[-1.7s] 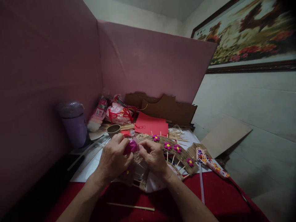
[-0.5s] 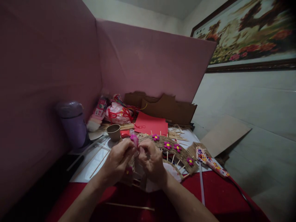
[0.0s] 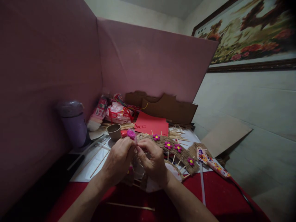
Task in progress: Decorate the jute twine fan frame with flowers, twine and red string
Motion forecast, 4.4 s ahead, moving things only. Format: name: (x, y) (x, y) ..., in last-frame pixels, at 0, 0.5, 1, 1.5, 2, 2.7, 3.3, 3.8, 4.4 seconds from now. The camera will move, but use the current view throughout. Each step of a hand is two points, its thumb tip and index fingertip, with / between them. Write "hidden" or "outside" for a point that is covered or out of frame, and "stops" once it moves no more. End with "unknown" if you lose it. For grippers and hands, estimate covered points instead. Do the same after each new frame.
small plastic bag of magenta clay: (131, 135) (133, 138) (134, 138) (138, 138) (141, 140) (139, 140) (143, 142) (142, 142) (144, 140)
left hand: (133, 146)/(135, 152) (133, 145)/(133, 152) (133, 145)/(136, 148) (135, 146)/(136, 144) (135, 147)/(138, 146) (130, 142)/(130, 144) (135, 147)/(136, 148) (135, 144)/(134, 144) (121, 133)/(121, 138)
right hand: (138, 149)/(135, 149) (143, 148)/(141, 149) (141, 149)/(139, 153) (141, 150)/(138, 154) (143, 154)/(140, 157) (145, 143)/(151, 129) (140, 143)/(142, 137) (140, 141)/(142, 136) (143, 138)/(145, 135)

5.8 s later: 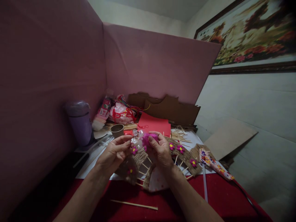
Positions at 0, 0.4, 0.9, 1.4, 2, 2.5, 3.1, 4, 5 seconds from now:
small plastic bag of magenta clay: (147, 139) (147, 139) (145, 141) (143, 142) (143, 143) (143, 143) (143, 144) (145, 141) (140, 154)
left hand: (132, 144)/(131, 138) (129, 138)/(131, 136) (136, 142)/(132, 145) (138, 142)/(133, 144) (138, 144)/(134, 148) (137, 142)/(134, 148) (139, 142)/(135, 147) (141, 144)/(136, 150) (138, 145)/(135, 147)
right hand: (149, 136)/(150, 134) (149, 136)/(150, 134) (147, 138)/(147, 136) (145, 141)/(144, 137) (144, 142)/(143, 138) (145, 139)/(143, 138) (142, 143)/(142, 140) (145, 139)/(146, 137) (144, 145)/(144, 147)

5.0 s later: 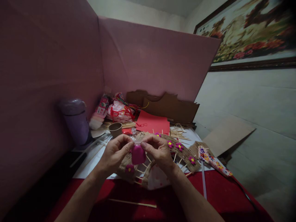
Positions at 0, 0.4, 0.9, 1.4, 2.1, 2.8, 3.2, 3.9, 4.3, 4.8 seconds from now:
left hand: (136, 144)/(133, 146) (137, 144)/(136, 143) (137, 147)/(136, 149) (138, 148)/(136, 150) (138, 147)/(137, 148) (137, 145)/(136, 147) (137, 146)/(136, 148) (139, 146)/(136, 147) (139, 147)/(137, 147) (140, 149)/(137, 150)

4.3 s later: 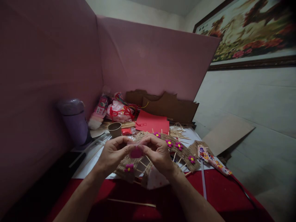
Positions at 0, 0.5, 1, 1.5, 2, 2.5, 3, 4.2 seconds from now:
small plastic bag of magenta clay: (136, 151) (136, 152) (136, 152) (137, 151) (137, 152) (152, 128) (137, 118) (132, 131)
left hand: (138, 146)/(136, 146) (139, 149)/(136, 149) (139, 147)/(136, 149) (137, 145)/(135, 145) (138, 147)/(136, 148) (117, 136)/(114, 132) (112, 129)/(110, 130) (130, 160)/(129, 157)
right hand: (138, 146)/(140, 148) (137, 147)/(139, 149) (139, 146)/(140, 150) (140, 144)/(141, 147) (139, 145)/(141, 147) (160, 125)/(160, 127) (138, 113)/(138, 114) (148, 141)/(143, 140)

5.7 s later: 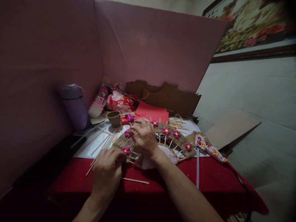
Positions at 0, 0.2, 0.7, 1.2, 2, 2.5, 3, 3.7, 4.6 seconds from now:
left hand: (124, 155)/(126, 157) (123, 154)/(120, 150) (115, 151)/(110, 142) (129, 157)/(131, 154) (131, 158)/(130, 151) (127, 161)/(130, 153) (128, 161)/(129, 154) (127, 160)/(127, 154) (127, 160)/(126, 155)
right hand: (128, 132)/(129, 128) (129, 131)/(130, 129) (138, 125)/(136, 129) (135, 175)/(130, 162) (136, 177)/(130, 164) (135, 176)/(130, 162) (134, 175)/(129, 162) (133, 175)/(131, 163) (134, 172)/(128, 158)

